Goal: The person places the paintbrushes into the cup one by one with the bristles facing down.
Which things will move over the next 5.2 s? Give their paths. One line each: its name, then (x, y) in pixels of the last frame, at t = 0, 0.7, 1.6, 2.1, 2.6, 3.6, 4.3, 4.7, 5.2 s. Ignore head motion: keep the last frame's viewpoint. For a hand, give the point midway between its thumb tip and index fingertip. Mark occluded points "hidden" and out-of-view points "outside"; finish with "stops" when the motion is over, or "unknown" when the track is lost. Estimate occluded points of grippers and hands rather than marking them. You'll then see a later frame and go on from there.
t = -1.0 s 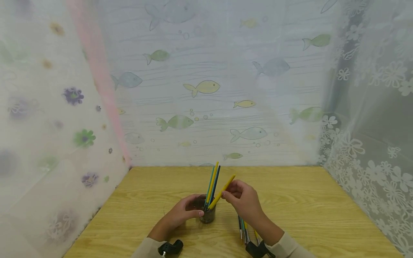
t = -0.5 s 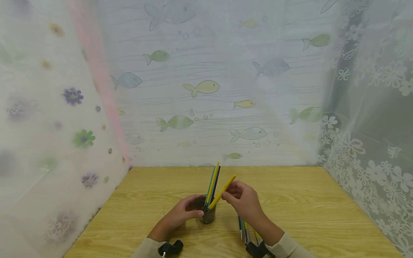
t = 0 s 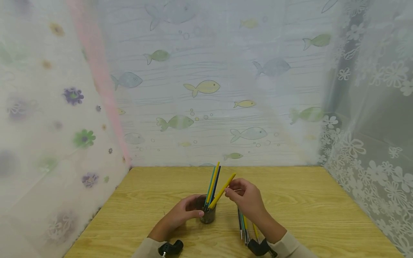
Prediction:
right hand: (224, 187) (234, 179) (245, 178) (250, 182) (253, 191) (247, 206) (245, 209) (245, 208) (245, 205)

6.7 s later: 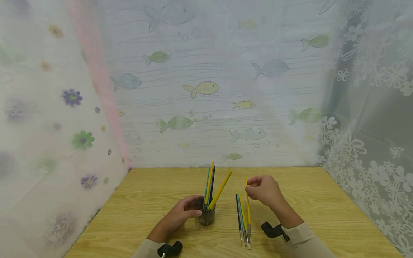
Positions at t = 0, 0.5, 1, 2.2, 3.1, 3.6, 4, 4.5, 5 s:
thin yellow paintbrush: (248, 211) (246, 204) (244, 196) (234, 185) (227, 192) (222, 196) stops
right hand: (244, 187) (245, 182) (246, 178) (242, 174) (233, 180) (229, 185) (225, 188) (225, 189) (231, 183)

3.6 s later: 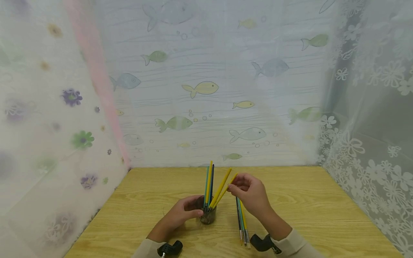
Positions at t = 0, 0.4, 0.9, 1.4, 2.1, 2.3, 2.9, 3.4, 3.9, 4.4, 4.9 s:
right hand: (228, 184) (225, 187) (225, 188) (230, 182) (239, 179) (242, 179) (246, 185) (247, 195) (243, 202) (237, 208) (238, 208)

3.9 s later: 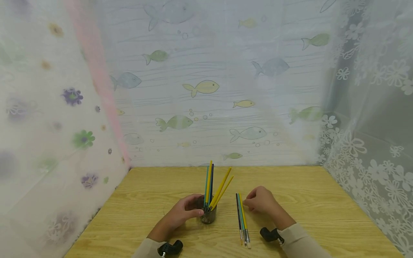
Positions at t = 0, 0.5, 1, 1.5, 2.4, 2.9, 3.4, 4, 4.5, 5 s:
yellow paintbrush with white bristles: (245, 221) (245, 221) (245, 221) (244, 221) (245, 220) (247, 216) (247, 208) (247, 191) (243, 180) (236, 180)
right hand: (243, 202) (238, 207) (239, 208) (238, 207) (242, 206) (244, 200) (246, 190) (247, 179) (245, 171) (239, 173)

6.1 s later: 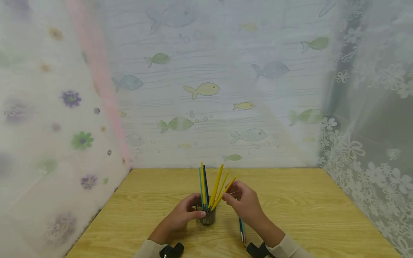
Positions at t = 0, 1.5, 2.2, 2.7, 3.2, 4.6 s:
right hand: (222, 193) (236, 179) (242, 193) (240, 206) (238, 210) (241, 206)

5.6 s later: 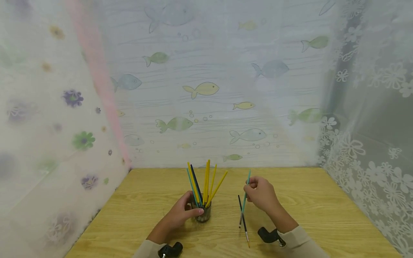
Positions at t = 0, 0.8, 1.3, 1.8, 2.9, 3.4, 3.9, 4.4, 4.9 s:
teal paintbrush: (245, 199) (240, 190) (237, 183) (234, 181) (219, 197) (218, 200) (216, 196) stops
right hand: (243, 185) (242, 178) (239, 175) (236, 177) (221, 192) (218, 197) (222, 195) (231, 192) (237, 198)

